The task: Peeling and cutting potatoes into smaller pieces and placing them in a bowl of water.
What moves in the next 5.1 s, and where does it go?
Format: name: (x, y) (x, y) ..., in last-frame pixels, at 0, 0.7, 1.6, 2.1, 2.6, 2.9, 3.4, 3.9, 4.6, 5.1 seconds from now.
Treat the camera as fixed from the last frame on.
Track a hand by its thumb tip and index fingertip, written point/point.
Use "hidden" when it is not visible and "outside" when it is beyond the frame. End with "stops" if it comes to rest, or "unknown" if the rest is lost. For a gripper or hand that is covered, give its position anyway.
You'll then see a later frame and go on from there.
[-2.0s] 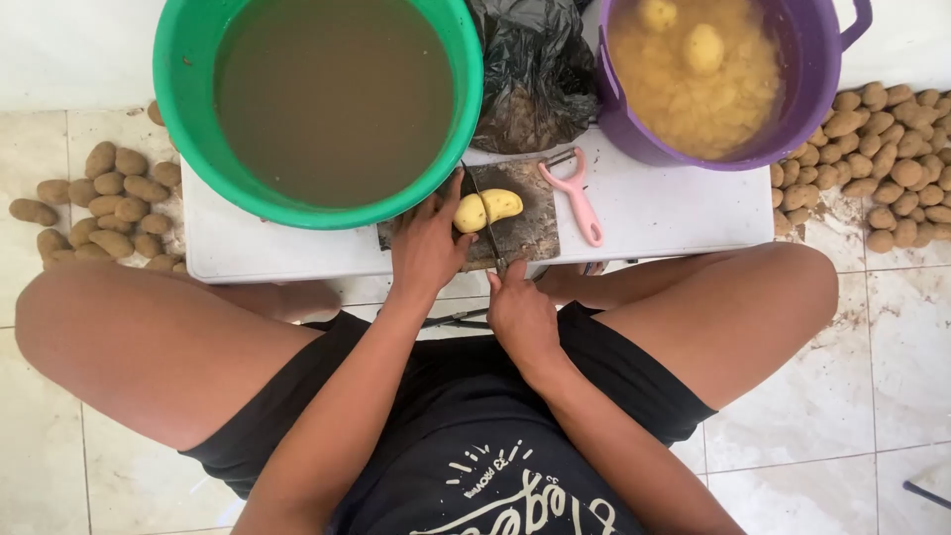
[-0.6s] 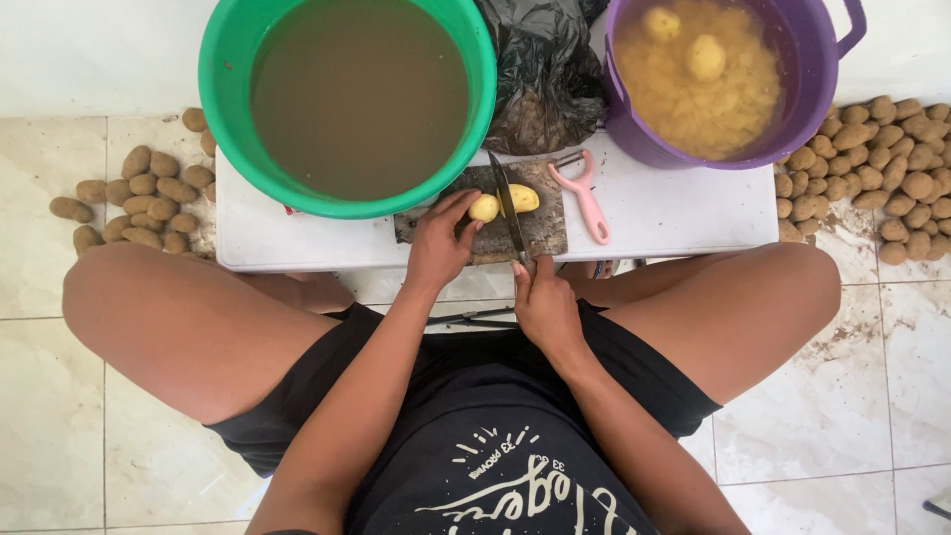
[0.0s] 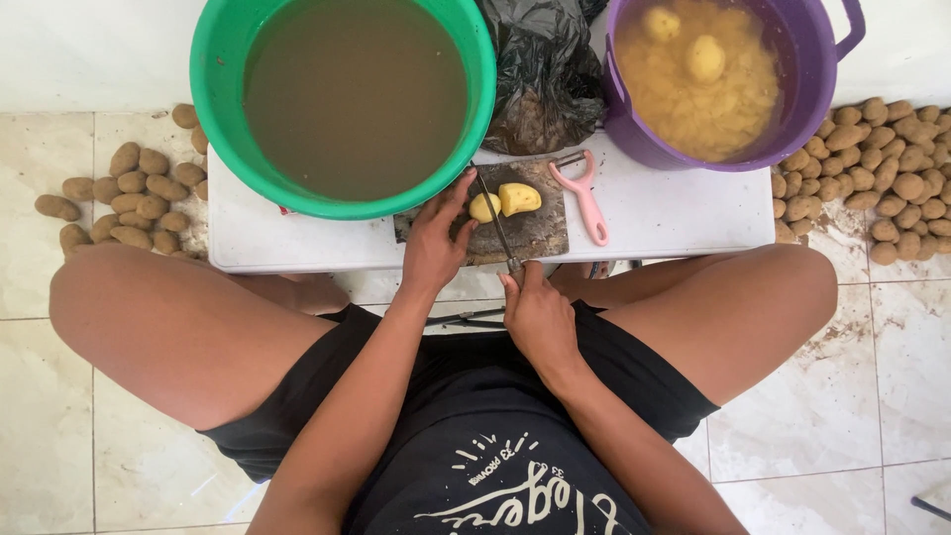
kitchen knife: (498, 227) (496, 234) (496, 236) (494, 236) (495, 237) (494, 237) (494, 236) (498, 241) (501, 246) (517, 268)
left hand: (477, 221)/(471, 168) (479, 225)/(478, 176) (472, 223)/(481, 186) (468, 222)/(496, 190) (469, 216)/(495, 201) (469, 217)/(493, 201) (468, 214)/(495, 190) (470, 213)/(500, 194) (475, 222)/(506, 199) (474, 222)/(505, 204)
right hand: (506, 276)/(524, 272) (502, 278)/(525, 282) (499, 278)/(526, 279) (497, 277)/(522, 281) (498, 277)/(522, 280) (499, 276)/(524, 278) (499, 275)/(523, 278) (501, 274)/(523, 282) (508, 280)/(531, 275) (530, 313)/(553, 308)

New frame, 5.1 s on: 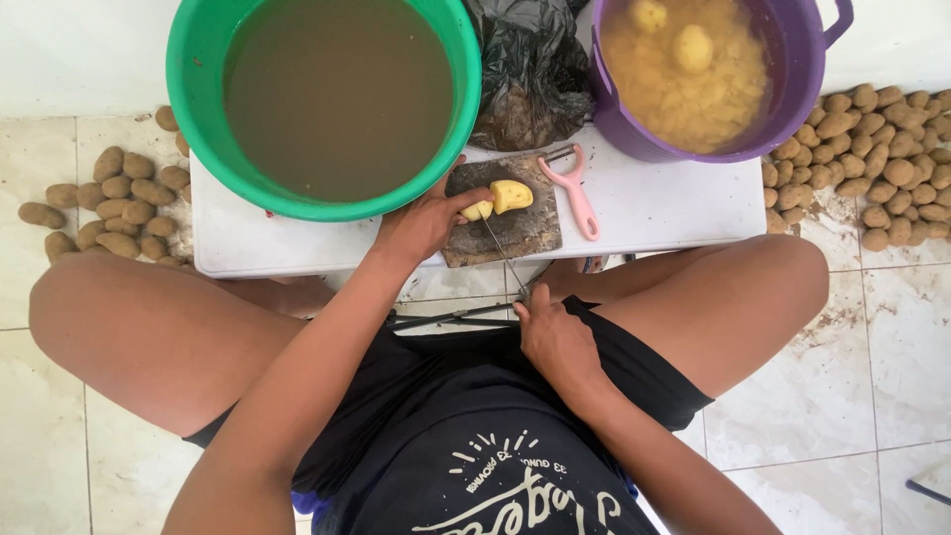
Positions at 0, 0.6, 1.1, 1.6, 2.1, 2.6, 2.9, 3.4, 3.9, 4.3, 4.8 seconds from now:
kitchen knife: (507, 262) (535, 271) (512, 252) (508, 253) (503, 240) (496, 237) (494, 236) (491, 235) (490, 233) (488, 236) (494, 247)
left hand: (462, 216)/(492, 197) (468, 232)/(469, 196) (485, 239)/(467, 192) (478, 226)/(474, 197) (479, 224)/(473, 195) (478, 224)/(472, 198) (476, 224)/(471, 200) (475, 223)/(469, 200) (472, 221)/(467, 200) (473, 220)/(467, 196) (477, 214)/(498, 204)
right hand: (521, 306)/(545, 300) (560, 320)/(578, 331) (530, 292)/(540, 305) (519, 297)/(532, 300) (517, 293)/(528, 296) (509, 291)/(522, 291) (505, 291)/(523, 299) (498, 284)/(517, 294) stops

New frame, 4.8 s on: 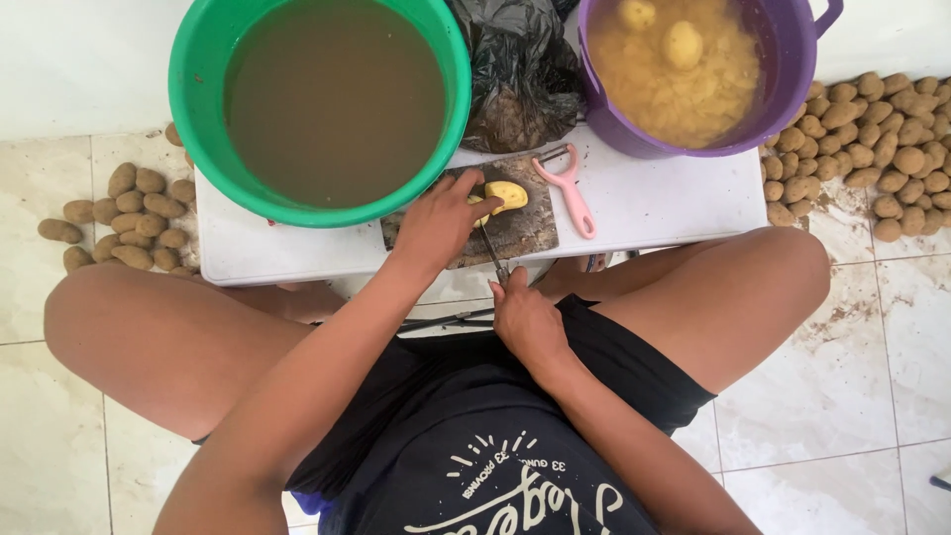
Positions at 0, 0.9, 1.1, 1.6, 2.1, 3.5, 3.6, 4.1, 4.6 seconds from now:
kitchen knife: (492, 250) (494, 253) (496, 256) (496, 256) (501, 266) (578, 233) (587, 227) (577, 223) (531, 228)
peeled potato half, short and round: (478, 211) hidden hidden hidden hidden (445, 208) stops
left hand: (473, 217)/(493, 207) (483, 202)/(475, 215) (481, 201)/(473, 214) (480, 207)/(477, 216) (481, 204)/(476, 214) (505, 216)/(518, 191) (508, 217)/(514, 194) (522, 213)/(505, 180) (510, 223)/(489, 196)
right hand: (495, 285)/(517, 291) (496, 286)/(520, 284) (497, 286)/(522, 278) (500, 289)/(520, 291) (510, 306)/(531, 304) (593, 288)/(589, 316) (597, 284)/(589, 308) (584, 273)/(579, 303) (544, 273)/(552, 284)

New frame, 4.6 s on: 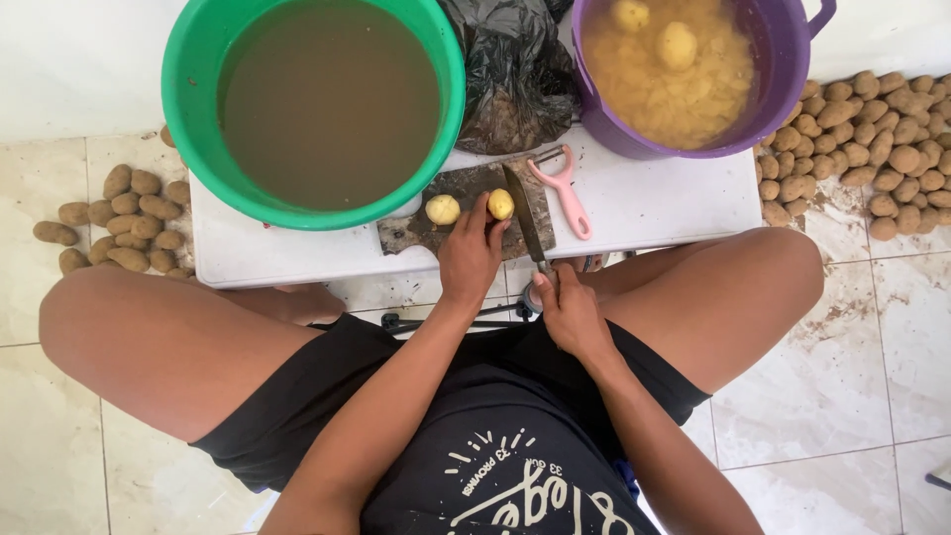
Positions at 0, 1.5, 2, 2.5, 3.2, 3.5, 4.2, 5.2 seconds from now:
kitchen knife: (528, 227) (513, 221) (514, 223) (510, 221) (509, 220) (509, 219) (510, 219) (517, 221)
left hand: (507, 223)/(485, 196) (494, 219)/(491, 191) (492, 219)/(493, 192) (489, 223)/(493, 193) (486, 222)/(492, 190) (485, 222)/(490, 189) (481, 226)/(495, 177) (480, 215)/(506, 168)
right hand: (540, 273)/(549, 283) (519, 275)/(541, 277) (519, 276)/(543, 283) (519, 274)/(544, 280) (513, 269)/(540, 277) (515, 268)/(541, 274) (516, 267)/(542, 268) (526, 257)/(551, 268)

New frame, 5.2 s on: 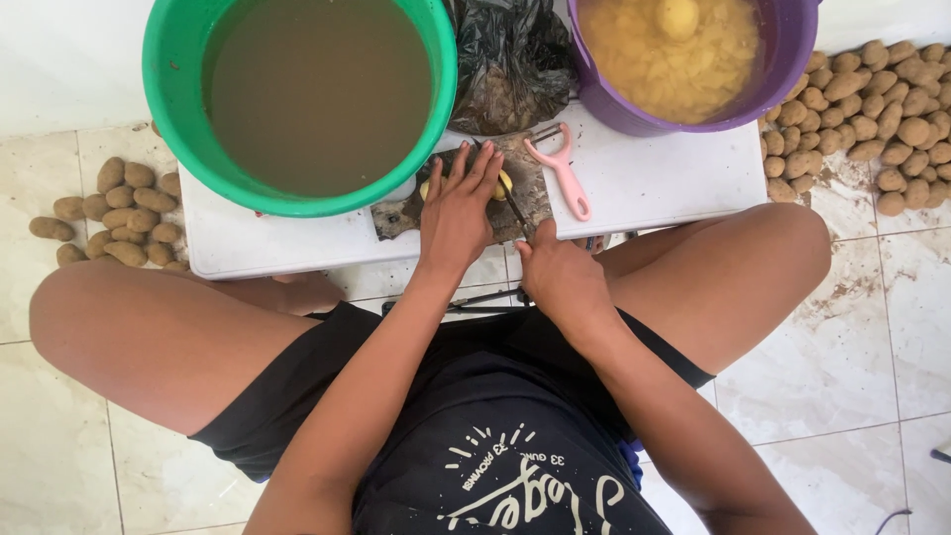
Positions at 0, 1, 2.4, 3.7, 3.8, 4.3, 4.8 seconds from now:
kitchen knife: (514, 207) (515, 204) (521, 212) (525, 223) (525, 224) (535, 236) (567, 251)
left hand: (477, 202)/(502, 152) (467, 197)/(500, 155) (484, 205)/(508, 174) (491, 196)/(509, 176) (494, 195)/(509, 178) (490, 192)/(506, 178) (497, 196)/(506, 167)
right hand: (524, 243)/(550, 254) (524, 232)/(551, 242) (521, 250)/(549, 250) (530, 251)/(552, 253) (532, 251)/(553, 255) (548, 270)/(570, 276) (595, 296)/(615, 310)

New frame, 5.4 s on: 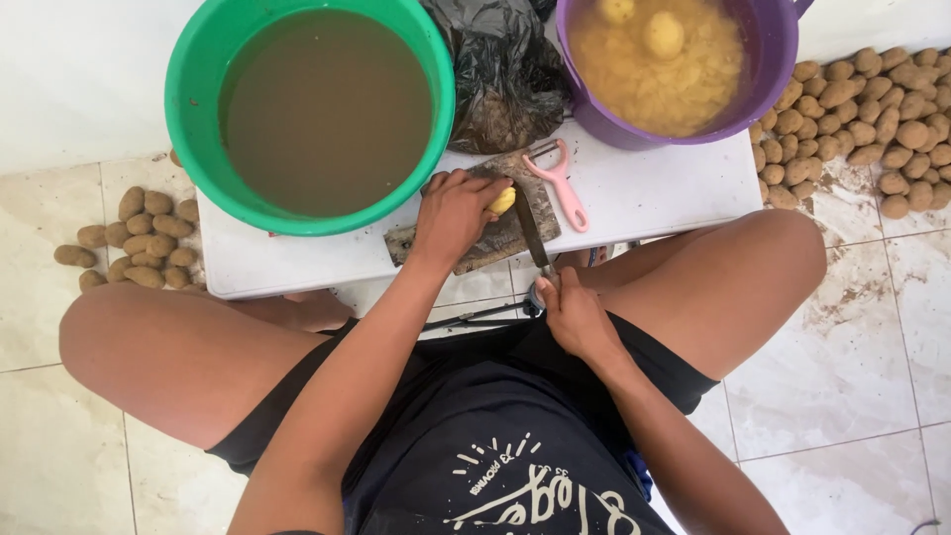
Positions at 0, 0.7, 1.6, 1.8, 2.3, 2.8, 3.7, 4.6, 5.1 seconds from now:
kitchen knife: (532, 235) (528, 238) (513, 213) (512, 213) (512, 214) (508, 212) (501, 204) (499, 217) (498, 222)
right hand: (546, 280)/(556, 289) (536, 280)/(549, 292) (527, 267)/(535, 278) (523, 267)/(535, 280) (519, 267)/(535, 282) (515, 267)/(532, 278) (510, 264)/(532, 271) stops

